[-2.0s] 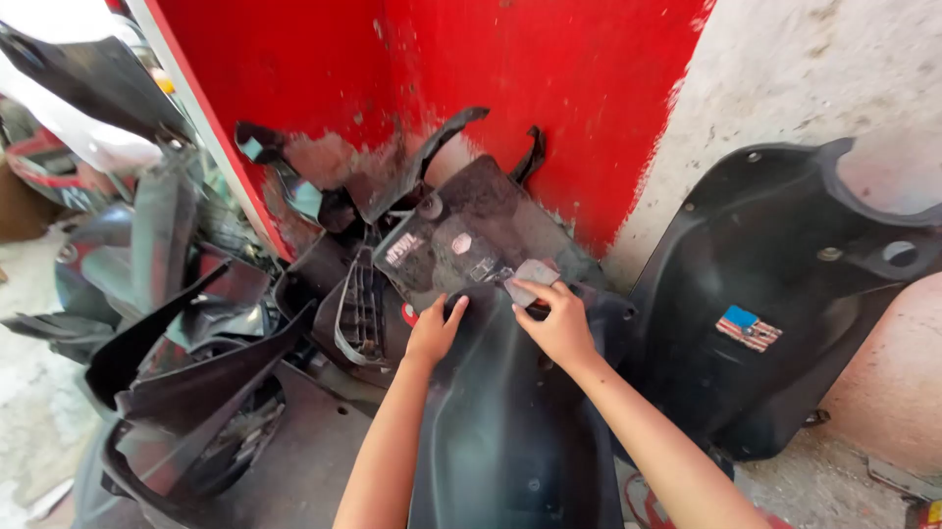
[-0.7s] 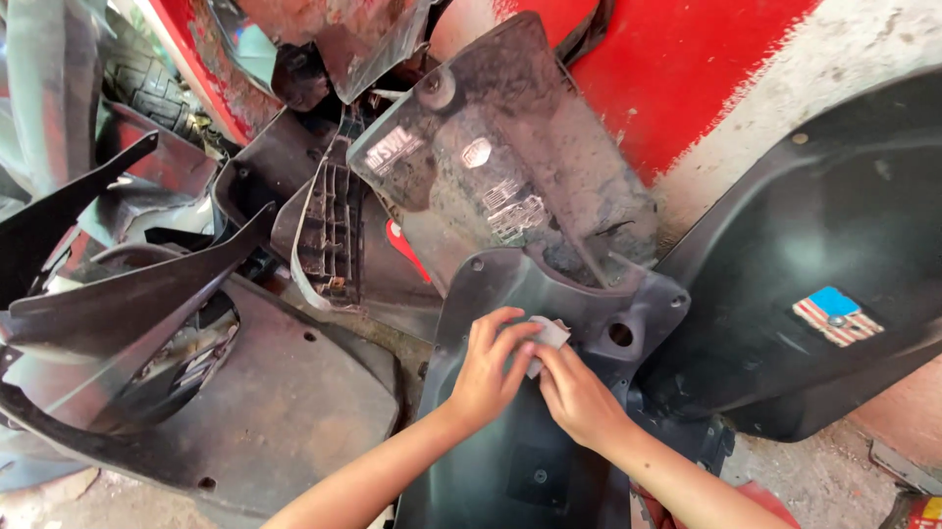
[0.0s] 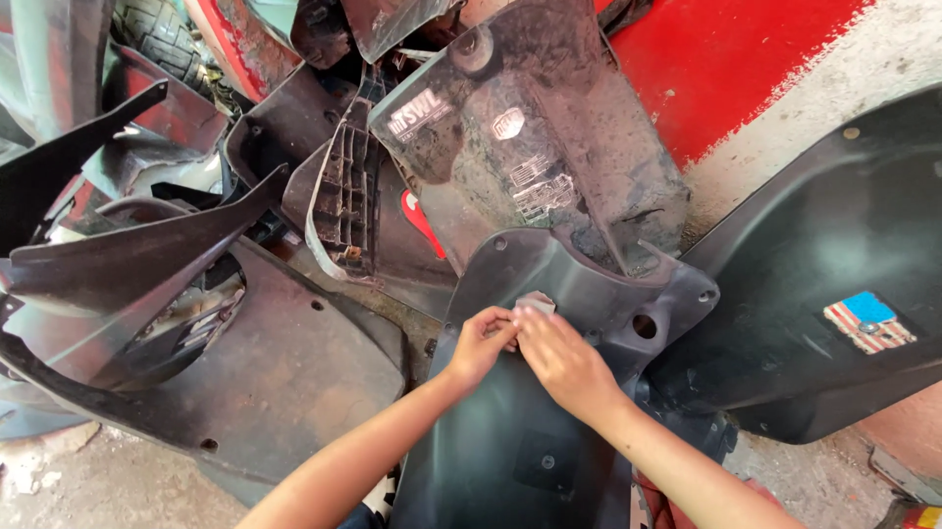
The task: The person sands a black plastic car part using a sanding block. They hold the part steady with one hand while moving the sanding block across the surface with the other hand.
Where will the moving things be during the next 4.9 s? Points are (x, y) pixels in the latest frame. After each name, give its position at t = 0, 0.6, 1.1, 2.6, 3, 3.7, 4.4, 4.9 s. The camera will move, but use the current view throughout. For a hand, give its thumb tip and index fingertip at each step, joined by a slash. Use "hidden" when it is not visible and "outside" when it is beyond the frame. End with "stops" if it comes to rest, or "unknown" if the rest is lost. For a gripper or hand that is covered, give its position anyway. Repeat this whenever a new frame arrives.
small folded grey sandpaper: (534, 307) (558, 253) (511, 315) (523, 304) (517, 320) (525, 310) (520, 304) (494, 348)
black plastic panel with curved notch and round hole: (542, 404) (544, 401) (543, 397) (548, 403) (552, 409) (546, 423) stops
left hand: (514, 319)/(516, 317) (509, 346)/(482, 314) (543, 414)/(482, 343) (544, 414)/(477, 347) (544, 418)/(481, 349) (534, 433)/(476, 359) (532, 426)/(470, 356) (526, 425)/(468, 357)
right hand: (539, 357)/(525, 323) (536, 296)/(544, 265) (507, 352)/(506, 321) (521, 343)/(517, 310) (528, 338)/(526, 312) (547, 325)/(554, 305) (514, 350)/(512, 318) (501, 380)/(500, 350)

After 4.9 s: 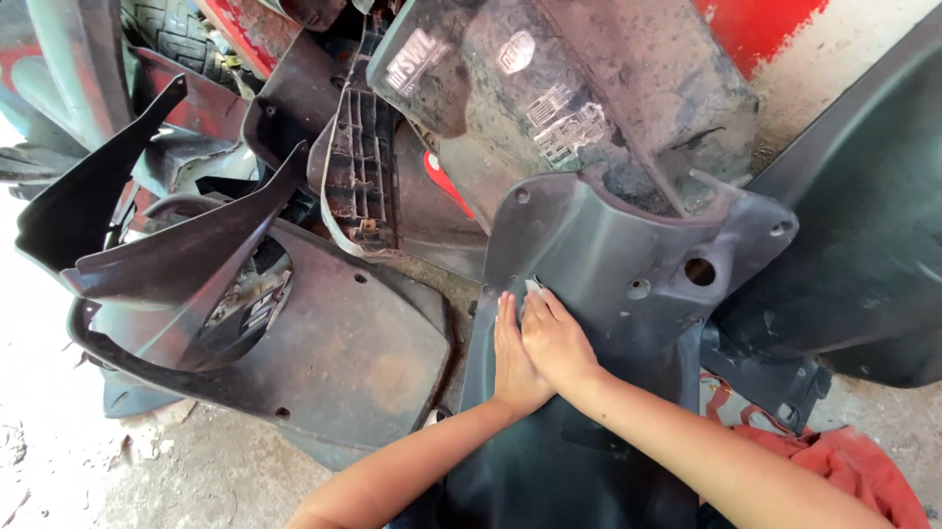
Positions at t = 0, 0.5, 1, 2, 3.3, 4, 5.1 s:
small folded grey sandpaper: (533, 288) (570, 240) (576, 240) (580, 239) (625, 253) (653, 259) (611, 271)
left hand: (576, 362)/(507, 300) (576, 379)/(519, 307) (548, 367)/(521, 318) stops
right hand: (544, 320)/(540, 289) (563, 304)/(555, 283) (572, 283)/(570, 248) (581, 297)/(570, 271) (632, 284)/(622, 259) (657, 302)/(648, 285) (600, 322)/(594, 285)

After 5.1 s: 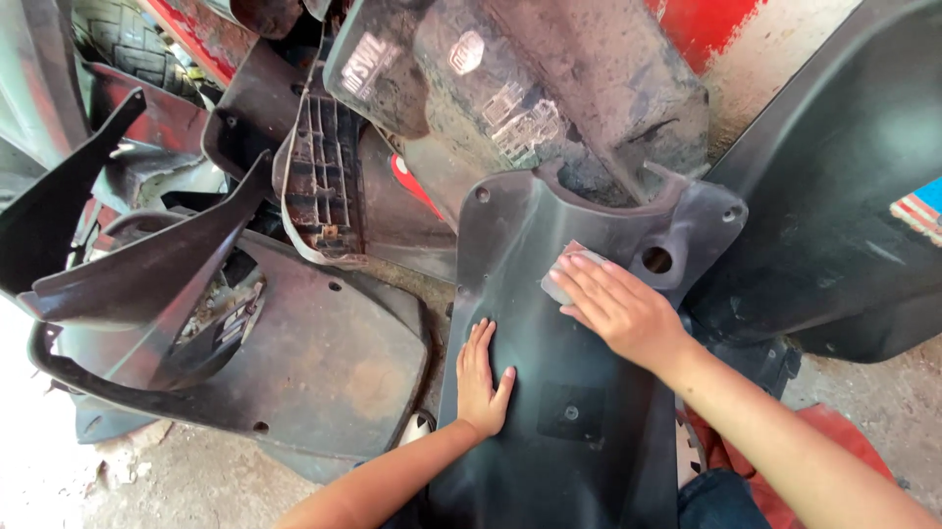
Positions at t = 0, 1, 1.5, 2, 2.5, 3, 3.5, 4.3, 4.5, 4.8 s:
small folded grey sandpaper: (568, 269) (515, 314) (520, 326) (517, 293) (650, 306) (660, 275) (667, 261) (651, 270) (663, 269) (656, 281)
black plastic panel with curved notch and round hole: (571, 353) (572, 353) (574, 351) (568, 349) (581, 358) (611, 363) (619, 366) stops
left hand: (514, 369)/(490, 324) (508, 367)/(485, 324) (503, 341)/(497, 306) (514, 304)/(503, 275) (565, 280)/(569, 239) (596, 243)/(594, 197) stops
right hand: (562, 319)/(552, 284) (529, 326)/(518, 307) (533, 366)/(522, 335) (536, 329)/(535, 307) (641, 336)/(670, 310) (658, 303)/(672, 282) (667, 286)/(708, 266) (665, 278)/(677, 277) (669, 290)/(680, 263) (654, 297)/(659, 271)

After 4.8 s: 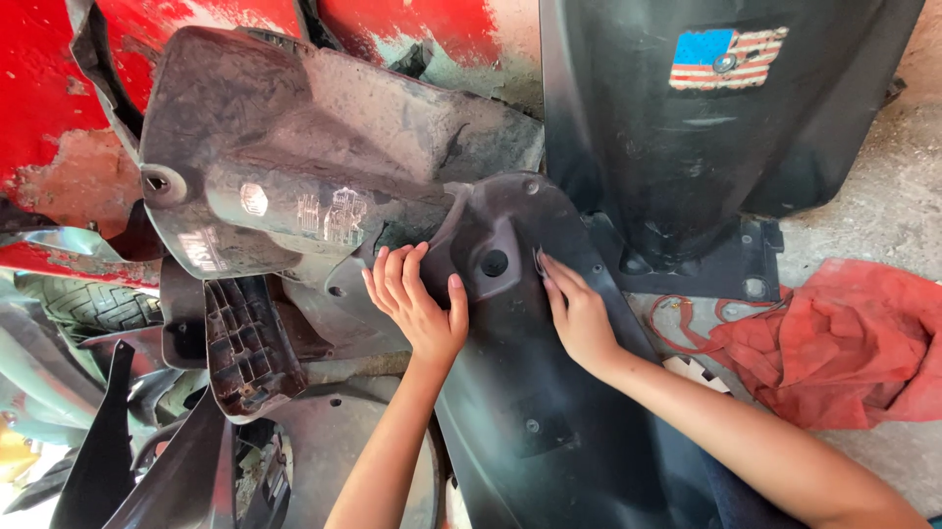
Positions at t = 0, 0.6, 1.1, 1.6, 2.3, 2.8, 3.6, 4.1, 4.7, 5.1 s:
small folded grey sandpaper: (540, 263) (536, 264) (540, 270) (564, 283) (558, 308) (541, 327) (544, 287) (562, 282) (555, 276) (548, 306)
left hand: (454, 274)/(417, 245) (453, 274)/(416, 245) (455, 274)/(419, 245) (488, 335)/(409, 315) (484, 351)/(417, 332) stops
right hand: (545, 278)/(539, 252) (555, 297)/(543, 263) (560, 302)/(544, 266) (581, 307)/(559, 275) (575, 342)/(552, 298) (558, 371)/(534, 327) (567, 315)/(546, 283) (580, 305)/(560, 275) (572, 308)/(557, 271) (572, 335)/(554, 297)

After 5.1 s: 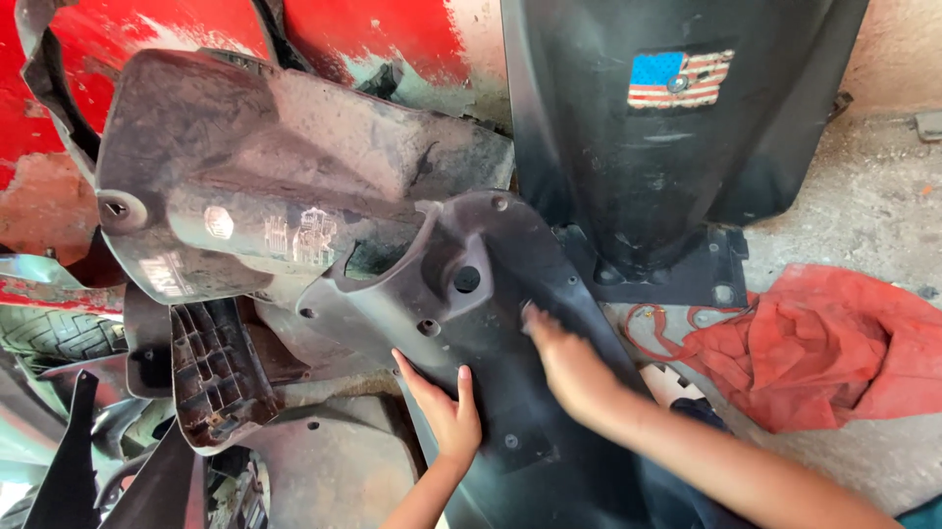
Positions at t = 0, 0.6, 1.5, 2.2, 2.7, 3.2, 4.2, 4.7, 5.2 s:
small folded grey sandpaper: (530, 313) (536, 316) (547, 298) (533, 308) (537, 286) (505, 260) (495, 256) (469, 230) (505, 268)
right hand: (554, 341)/(535, 303) (551, 352)/(534, 310) (562, 315)/(541, 295) (559, 328)/(536, 297) (552, 309)/(533, 277) (521, 292)/(497, 252) (519, 288)/(499, 249) (502, 271)/(480, 230) (528, 302)/(509, 267)

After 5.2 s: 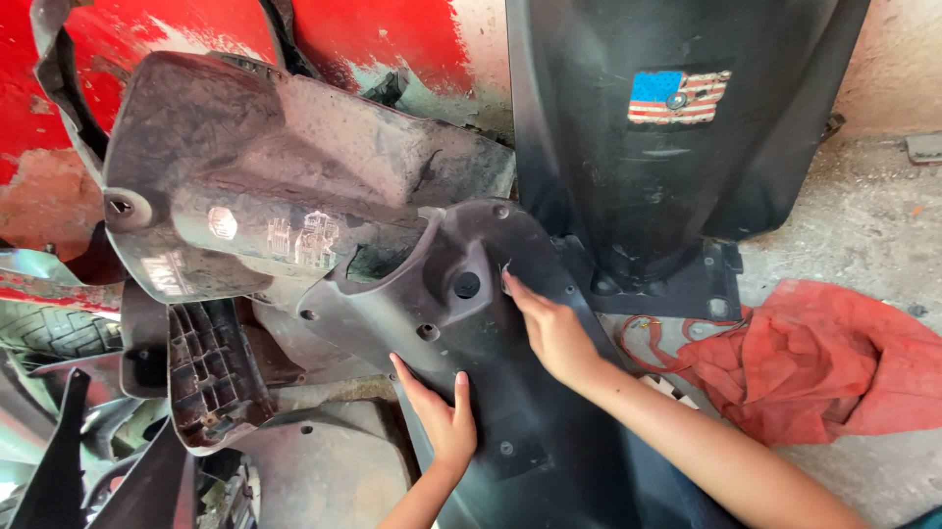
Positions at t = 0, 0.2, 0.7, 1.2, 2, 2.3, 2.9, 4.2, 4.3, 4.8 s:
small folded grey sandpaper: (508, 278) (548, 305) (552, 310) (539, 339) (545, 339) (553, 333) (560, 333) (601, 337) (598, 320) (599, 318)
right hand: (529, 311)/(512, 277) (567, 325)/(543, 293) (578, 340)/(546, 306) (571, 364)/(539, 325) (539, 363)/(543, 340) (553, 360)/(547, 330) (557, 343)/(560, 324) (611, 360)/(591, 328) (609, 348)/(590, 317) (606, 344)/(586, 315)

